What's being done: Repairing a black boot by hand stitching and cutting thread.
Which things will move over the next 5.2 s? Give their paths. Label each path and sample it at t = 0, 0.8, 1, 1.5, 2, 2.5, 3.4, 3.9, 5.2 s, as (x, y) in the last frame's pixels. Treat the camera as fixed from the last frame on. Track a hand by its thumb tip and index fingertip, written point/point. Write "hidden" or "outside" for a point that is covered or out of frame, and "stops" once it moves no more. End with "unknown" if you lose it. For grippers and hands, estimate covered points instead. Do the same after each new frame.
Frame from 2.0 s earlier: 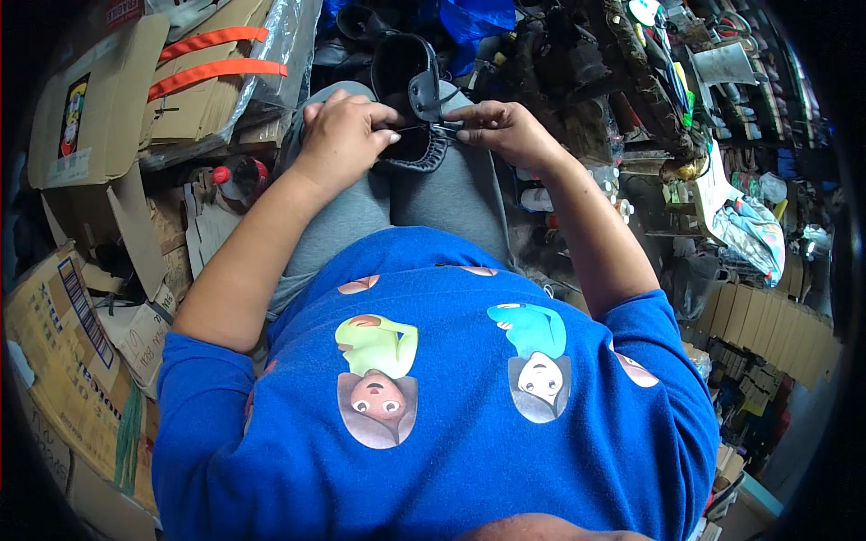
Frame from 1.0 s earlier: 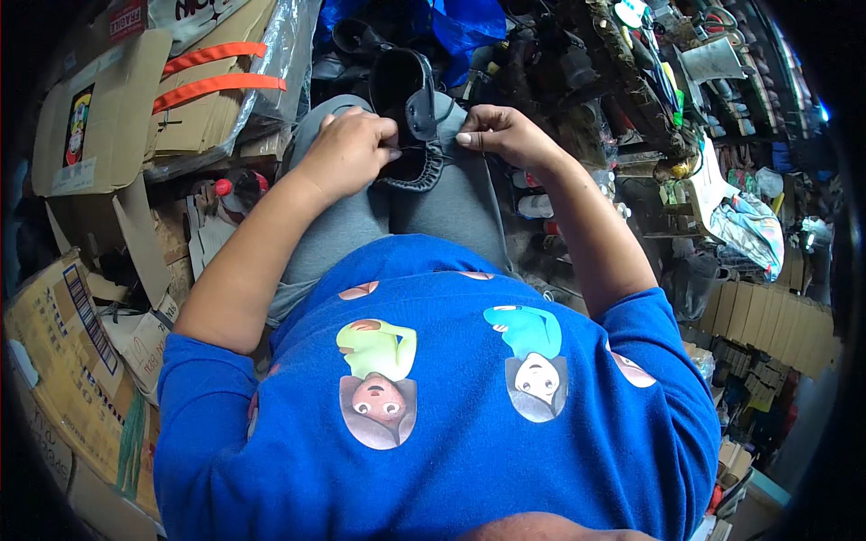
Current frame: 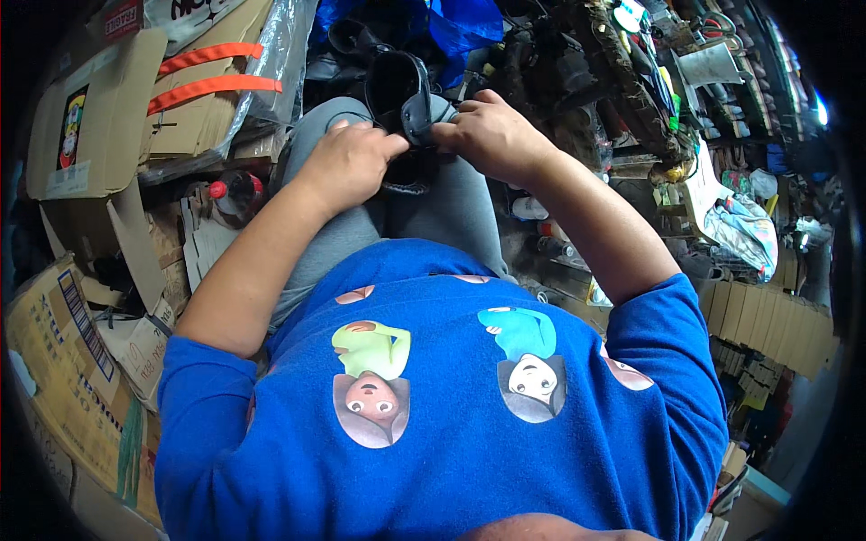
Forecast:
black leather boot: (403, 114) (405, 121) (405, 121) (413, 127) (416, 121) (415, 104) (405, 123) (405, 123) (412, 129)
black stitching thread: hidden (473, 141) (476, 144) (459, 141) (484, 182) (478, 171) (463, 147) (463, 161) (468, 165)
left hand: (383, 158)/(388, 154) (223, 148)/(231, 145) (210, 143)/(214, 143) (422, 141)/(428, 110) (418, 150)/(428, 138) (413, 152)/(420, 148) (327, 210)/(322, 202) (307, 67)/(297, 105) (421, 142)/(424, 136)
right hand: (453, 148)/(449, 142) (569, 98)/(559, 106) (584, 126)/(576, 123) (470, 135)/(459, 128) (457, 152)/(445, 142) (457, 152)/(448, 153) (553, 115)/(533, 121) (482, 186)/(504, 194) (474, 158)/(463, 143)

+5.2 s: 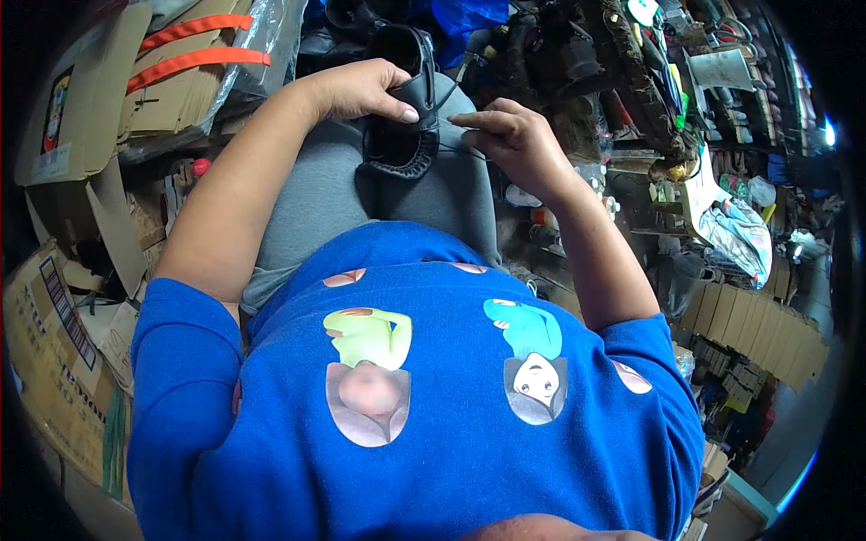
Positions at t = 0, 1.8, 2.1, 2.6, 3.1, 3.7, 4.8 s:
black leather boot: (405, 108) (418, 117) (424, 116) (425, 113) (409, 113) (399, 104) (405, 102)
black stitching thread: (463, 149) hidden hidden hidden (476, 166) (347, 116) (452, 146)
left hand: (414, 122)/(417, 115) (443, 118)/(454, 116) (447, 120)/(457, 117) (447, 122)/(455, 119) (421, 120)/(432, 114) (193, 65)/(213, 35) (370, 123)/(388, 113)
right hand: (469, 141)/(458, 124) (486, 137)/(477, 132) (488, 141)/(481, 136) (479, 139)/(478, 136) (454, 130)/(452, 125) (464, 115)/(413, 78) (454, 117)/(448, 94)

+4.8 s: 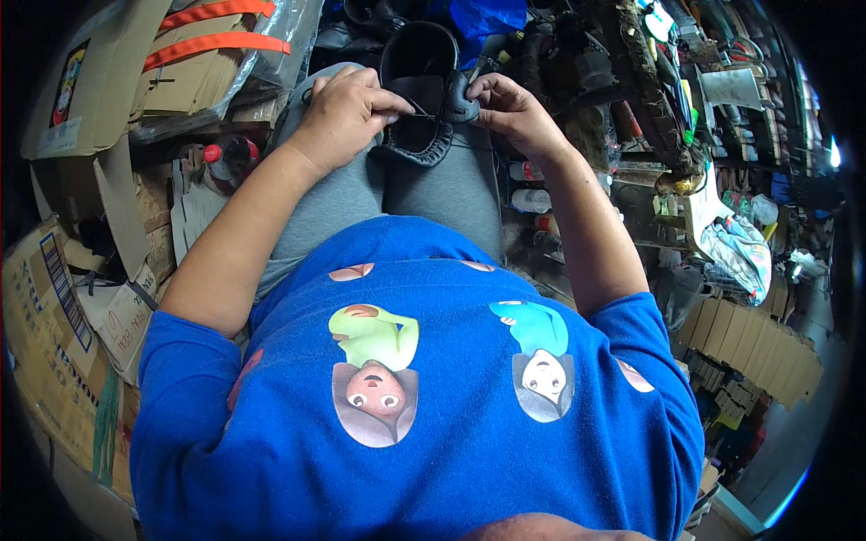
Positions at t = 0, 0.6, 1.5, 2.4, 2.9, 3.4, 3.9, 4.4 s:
black stitching thread: (467, 146) (465, 146) (475, 147) (488, 154) (479, 144) (469, 120) stops
sewing needle: hidden hidden (448, 119) hidden hidden hidden hidden (532, 98)
left hand: (386, 118)/(405, 108) (393, 123)/(408, 114) (400, 110)/(416, 101) (420, 120)/(419, 106) (395, 120)/(400, 112) (412, 117)/(411, 113) (391, 125)/(401, 122) (254, 127)/(259, 129)
right hand: (470, 117)/(465, 94) (468, 117)/(466, 96) (458, 128)/(451, 115) (443, 126)/(445, 118) (461, 130)/(465, 118) (507, 77)/(511, 68) (467, 121)/(450, 115) (547, 99)/(541, 105)

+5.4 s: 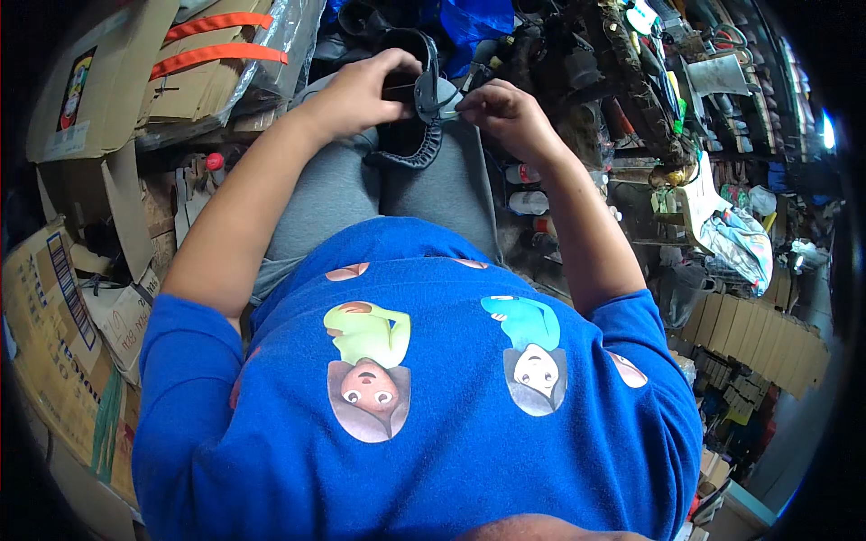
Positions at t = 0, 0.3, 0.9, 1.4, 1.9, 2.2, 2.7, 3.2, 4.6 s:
black stitching thread: (474, 135) (478, 140) hidden hidden hidden hidden (457, 130) (473, 137) (357, 103)
left hand: (406, 106)/(413, 76) (412, 113)/(426, 89) (423, 120)/(434, 105) (420, 122)/(434, 116) (408, 104)/(424, 96) (394, 104)/(409, 76) (346, 4)/(353, 41) (304, 39)/(303, 58) (302, 105)/(329, 90)
right hand: (469, 115)/(462, 104) (469, 121)/(462, 113) (459, 127)/(452, 121) (464, 143)/(450, 132) (453, 108)/(452, 108) (446, 118)/(459, 119) (479, 138)/(484, 145) (550, 135)/(519, 133) (464, 135)/(450, 118)

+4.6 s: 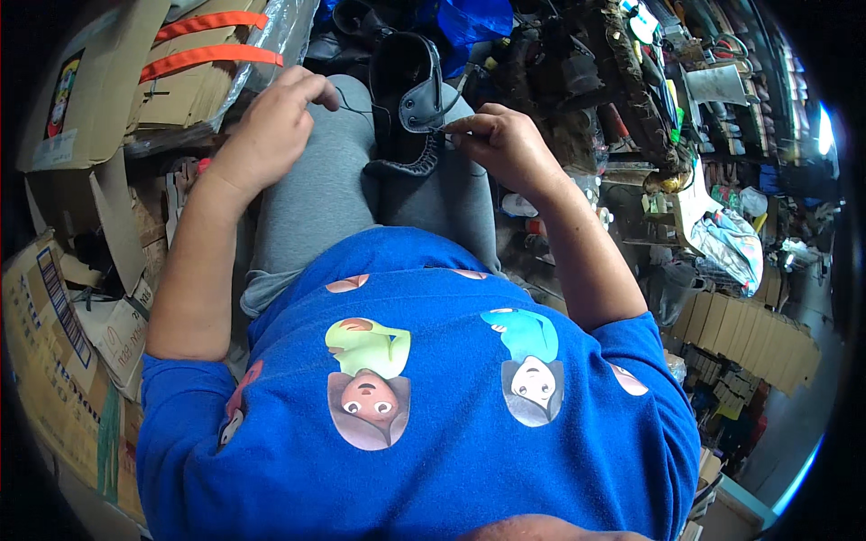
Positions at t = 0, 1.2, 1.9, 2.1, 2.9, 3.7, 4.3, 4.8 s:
black stitching thread: (355, 110) hidden (319, 96) (331, 94) (485, 109) (476, 140) (475, 146) (453, 139)
sewing needle: (437, 131) hidden hidden hidden (540, 104) hidden hidden hidden
left hand: (298, 112)/(326, 96) (387, 121)/(400, 111) (410, 132)/(414, 120) (425, 132)/(421, 117) (264, 127)/(264, 129) (181, 161)/(188, 146) (399, 66)/(436, 74) (423, 55)/(425, 10)
right hand: (463, 143)/(449, 126) (460, 138)/(454, 98) (442, 137)/(440, 122) (435, 131)/(436, 123) (562, 105)/(550, 107) (529, 140)/(522, 144) (531, 167)/(551, 144) (432, 72)/(452, 50)

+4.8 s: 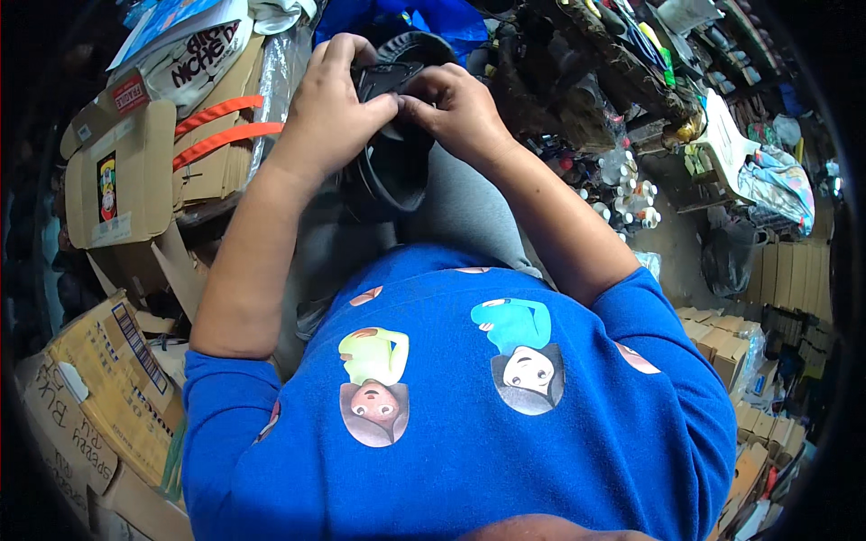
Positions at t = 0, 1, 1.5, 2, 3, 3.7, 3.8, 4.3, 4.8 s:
black leather boot: (392, 135) (339, 205) (339, 208) (337, 209) (338, 208) (335, 171) stops
black stitching thread: (446, 154) (366, 159) (337, 171) (335, 173) (337, 173) (388, 181) (388, 180) hidden hidden
left hand: (380, 94)/(366, 57) (305, 181)/(309, 178) (302, 182)/(309, 176) (302, 179)/(310, 178) (306, 182)/(308, 173) (316, 192)/(298, 159) stops
right hand: (399, 105)/(414, 78) (439, 79)/(420, 62) (351, 178)/(342, 167) (349, 176)/(342, 165) (341, 175)/(333, 168) (354, 159)/(345, 149) (354, 157)/(346, 147) (365, 153)/(345, 140) (359, 162)/(347, 145)

